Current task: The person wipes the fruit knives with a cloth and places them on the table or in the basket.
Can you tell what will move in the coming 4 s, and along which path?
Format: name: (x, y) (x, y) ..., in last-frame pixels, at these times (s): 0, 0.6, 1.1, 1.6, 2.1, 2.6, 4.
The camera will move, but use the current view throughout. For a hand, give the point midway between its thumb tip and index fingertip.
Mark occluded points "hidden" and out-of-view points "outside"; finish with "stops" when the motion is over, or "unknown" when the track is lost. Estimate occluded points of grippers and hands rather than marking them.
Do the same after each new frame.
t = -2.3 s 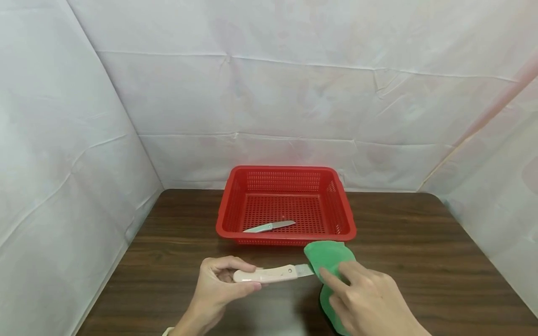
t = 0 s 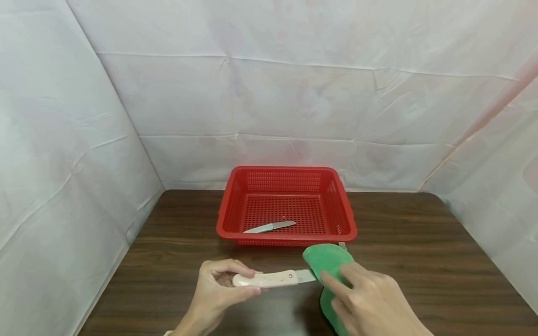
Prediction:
green cloth: (332, 269) (339, 276) (340, 278) (328, 261) (332, 269) (338, 274) (327, 268)
right hand: (331, 288) (343, 285) (345, 277) (323, 288) (333, 291) (341, 288) (326, 294)

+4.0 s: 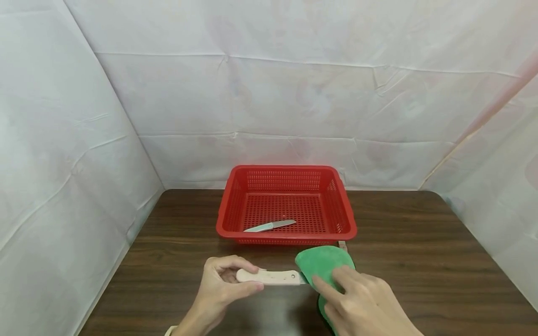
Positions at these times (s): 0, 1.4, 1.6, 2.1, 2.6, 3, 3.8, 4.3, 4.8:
pale pink-handled fruit knife: (282, 277) (277, 268) (274, 266) (281, 270) stops
green cloth: (325, 267) (347, 279) (347, 279) (345, 278) (328, 257) (330, 259) (339, 272) (327, 260) (326, 258)
left hand: (257, 281) (246, 263) (247, 262) (257, 274) (267, 275) (263, 275) (254, 276) stops
right hand: (325, 293) (352, 286) (352, 285) (347, 273) (320, 282) (322, 288) (339, 282) (326, 280) (321, 287)

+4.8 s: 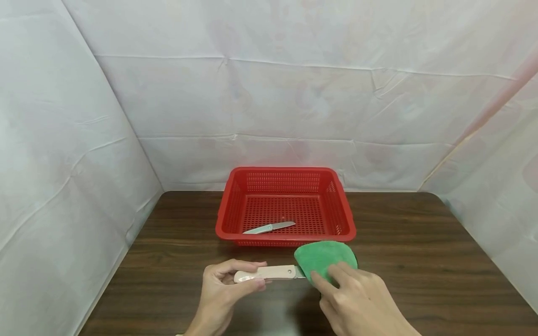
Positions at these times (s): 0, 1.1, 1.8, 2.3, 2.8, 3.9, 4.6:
pale pink-handled fruit knife: (280, 273) (274, 272) (279, 270) (272, 273) (273, 274) (277, 272) (269, 253)
green cloth: (325, 259) (329, 266) (324, 256) (331, 267) (333, 267) (325, 263) (346, 279)
left hand: (258, 279) (251, 280) (257, 277) (245, 279) (247, 282) (253, 282) (242, 260)
right hand: (321, 288) (332, 277) (312, 285) (331, 286) (334, 282) (319, 290) (348, 289)

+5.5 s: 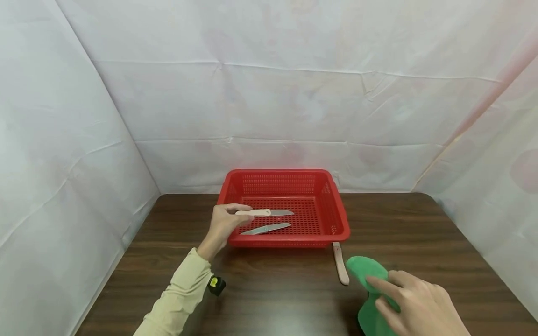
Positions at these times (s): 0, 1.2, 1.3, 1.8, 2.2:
green cloth: (372, 287) (390, 294) (390, 295) (395, 296) (399, 297)
left hand: (250, 213) (248, 218) (249, 218) (272, 210) (290, 212)
right hand: (373, 292) (396, 304) (398, 306) (401, 305) (403, 301)

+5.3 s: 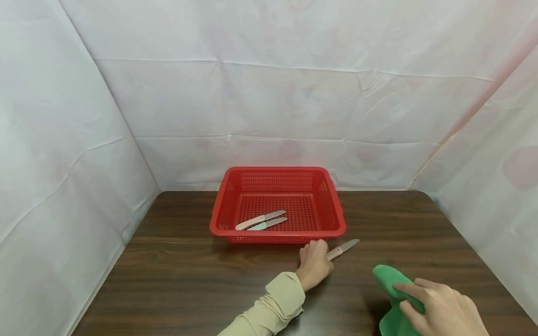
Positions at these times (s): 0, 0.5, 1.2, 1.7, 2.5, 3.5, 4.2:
pale pink-handled fruit knife: (338, 251) (333, 251) (331, 256) (317, 260) (294, 265) (284, 266) (279, 268)
green cloth: (396, 295) (396, 294) (394, 292) (386, 287) (344, 271) (327, 257) (330, 268)
left hand: (327, 265) (329, 259) (319, 257) (300, 262) (273, 271) (264, 275) (256, 279)
right hand: (400, 299) (400, 296) (399, 290) (392, 280) (350, 263) (321, 277) (334, 273)

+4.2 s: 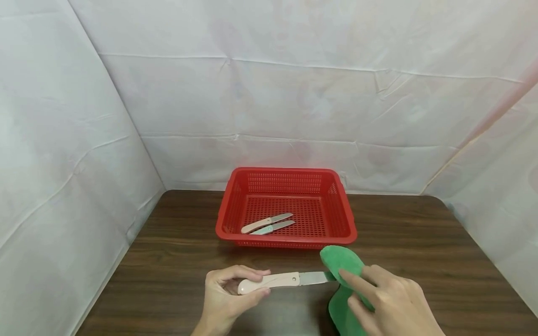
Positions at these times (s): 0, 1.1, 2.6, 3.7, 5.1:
green cloth: (345, 282) (341, 262) (335, 275) (338, 280) (337, 263)
left hand: (263, 289) (274, 288) (267, 290) (259, 293) (269, 288)
right hand: (349, 287) (328, 289) (340, 283) (341, 291) (326, 292)

